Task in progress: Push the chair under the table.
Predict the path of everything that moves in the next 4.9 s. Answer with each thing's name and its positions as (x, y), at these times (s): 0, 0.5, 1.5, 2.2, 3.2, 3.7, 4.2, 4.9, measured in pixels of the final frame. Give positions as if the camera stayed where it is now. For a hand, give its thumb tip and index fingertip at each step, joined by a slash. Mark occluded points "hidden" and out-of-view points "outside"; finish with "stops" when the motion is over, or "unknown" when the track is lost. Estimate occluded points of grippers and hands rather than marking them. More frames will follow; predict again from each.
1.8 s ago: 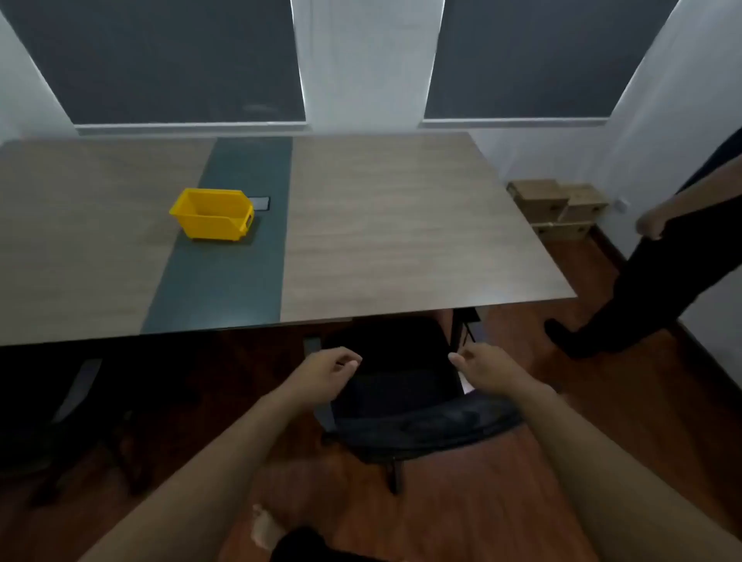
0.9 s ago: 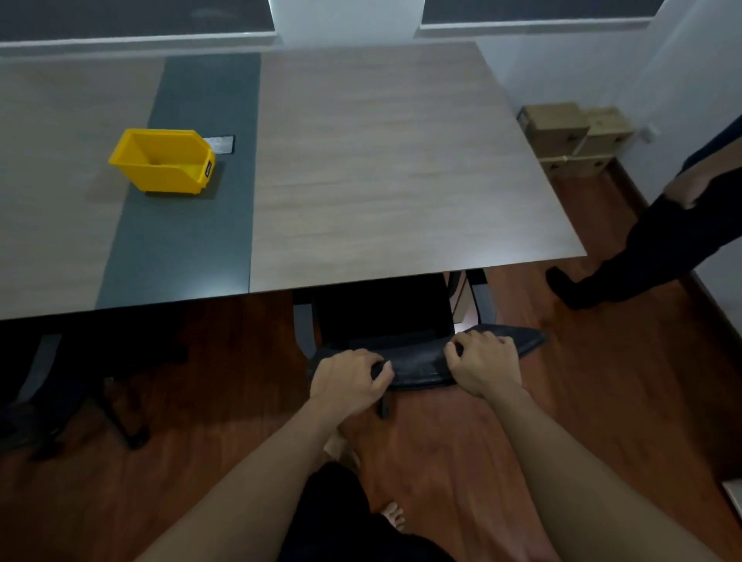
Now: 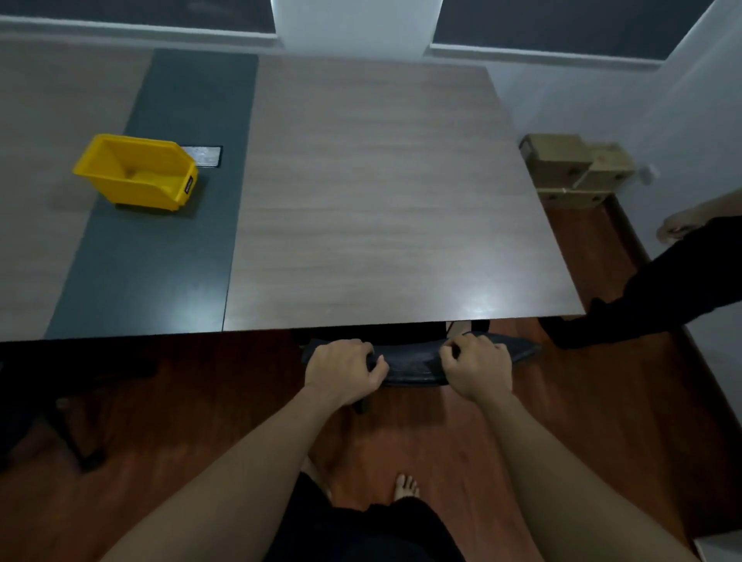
black mesh office chair: (408, 359) (379, 369) (325, 347) stops
black mesh office chair: (29, 400) (29, 400) (29, 400) (29, 400) outside outside outside outside
left hand: (384, 356)/(366, 362) (334, 371)/(317, 346) outside outside outside outside outside outside
right hand: (448, 348)/(451, 357) (406, 349)/(413, 343) outside outside outside outside outside outside

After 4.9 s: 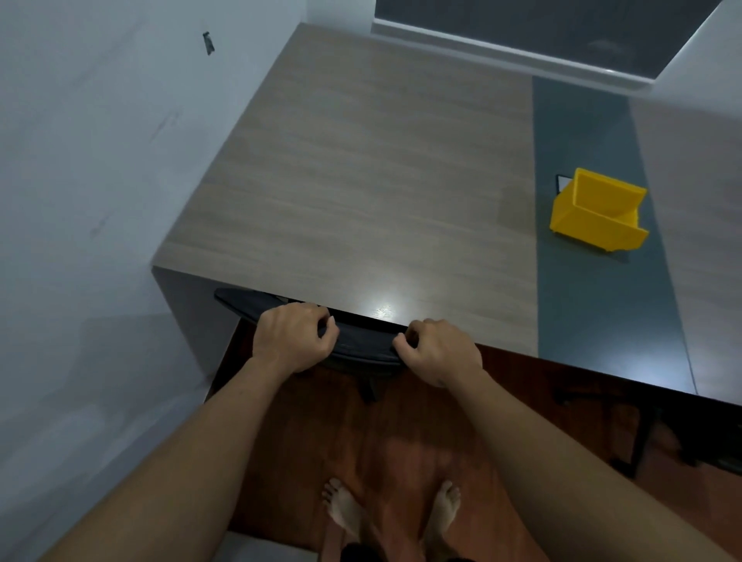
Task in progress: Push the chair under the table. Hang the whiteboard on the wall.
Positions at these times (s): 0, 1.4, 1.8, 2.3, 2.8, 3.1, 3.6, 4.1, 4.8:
black mesh office chair: (354, 345) (330, 347) stops
large wooden table with teal stripe: (551, 209) (551, 209) (551, 209) (556, 258) (564, 258) (568, 250) (578, 238) (593, 242) (607, 240)
left hand: (330, 320)/(316, 334) (645, 393)/(606, 358) (617, 357)/(593, 331) (597, 337)/(590, 309) (591, 339)/(589, 311) (587, 336)/(588, 306) (583, 322)/(584, 293) (588, 318)/(584, 288) (602, 310)/(585, 287)
right hand: (399, 333)/(414, 343) outside (681, 371)/(686, 353) (642, 339)/(660, 319) (639, 342)/(660, 320) (638, 336)/(659, 315) (634, 320)/(653, 300) (632, 318)/(653, 296) (648, 308)/(654, 294)

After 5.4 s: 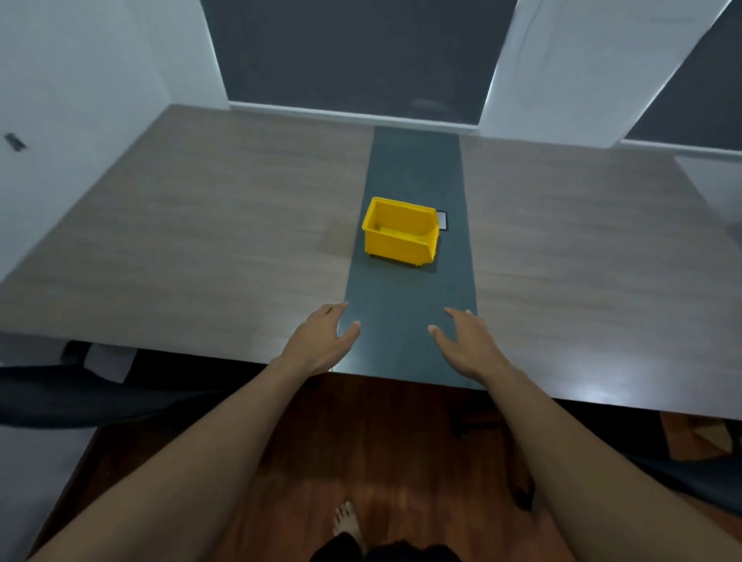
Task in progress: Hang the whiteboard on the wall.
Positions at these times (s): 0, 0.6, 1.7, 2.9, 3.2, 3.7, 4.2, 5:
left hand: (357, 322)/(344, 302) (296, 383)/(264, 357) unknown
right hand: (432, 326)/(448, 308) (412, 355)/(418, 327) outside outside outside outside outside outside

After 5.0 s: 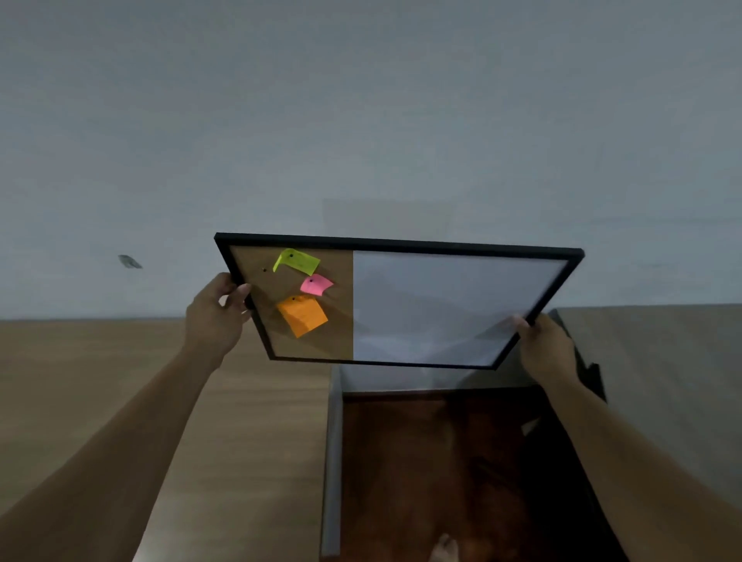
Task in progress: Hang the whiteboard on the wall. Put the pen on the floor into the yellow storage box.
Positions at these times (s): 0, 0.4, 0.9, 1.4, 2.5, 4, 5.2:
black-framed whiteboard with cork panel: (392, 304) (511, 278) (626, 289) (638, 285) (619, 258) (707, 234) outside
left hand: (244, 289)/(245, 298) (386, 247)/(378, 253) (494, 263)/(493, 270) (524, 267)/(513, 271) (519, 294)/(505, 283) (582, 281)/(575, 292) outside
right hand: (518, 315)/(522, 324) (639, 282)/(617, 295) outside/(726, 303) outside/(723, 302) (643, 256)/(631, 266) (690, 223)/(706, 239) outside

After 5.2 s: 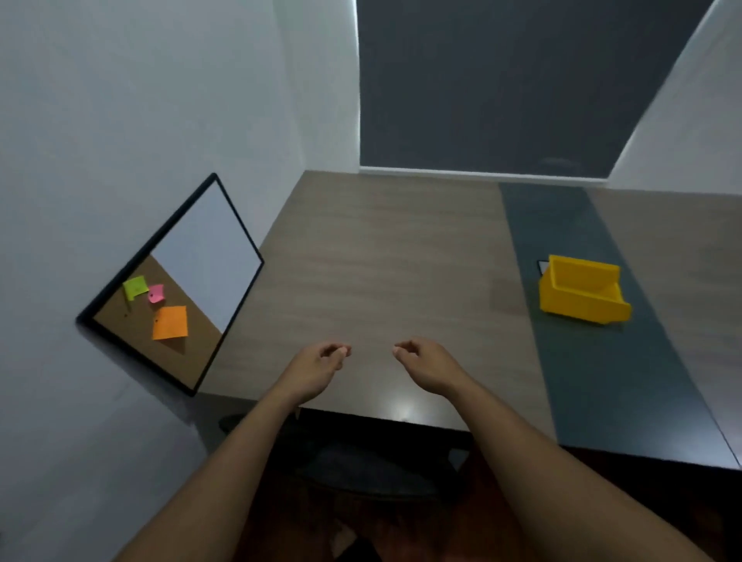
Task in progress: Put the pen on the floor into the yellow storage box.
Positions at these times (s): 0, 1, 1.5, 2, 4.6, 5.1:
left hand: (342, 353)/(351, 357) outside outside unknown
right hand: (395, 351)/(394, 353) outside outside unknown

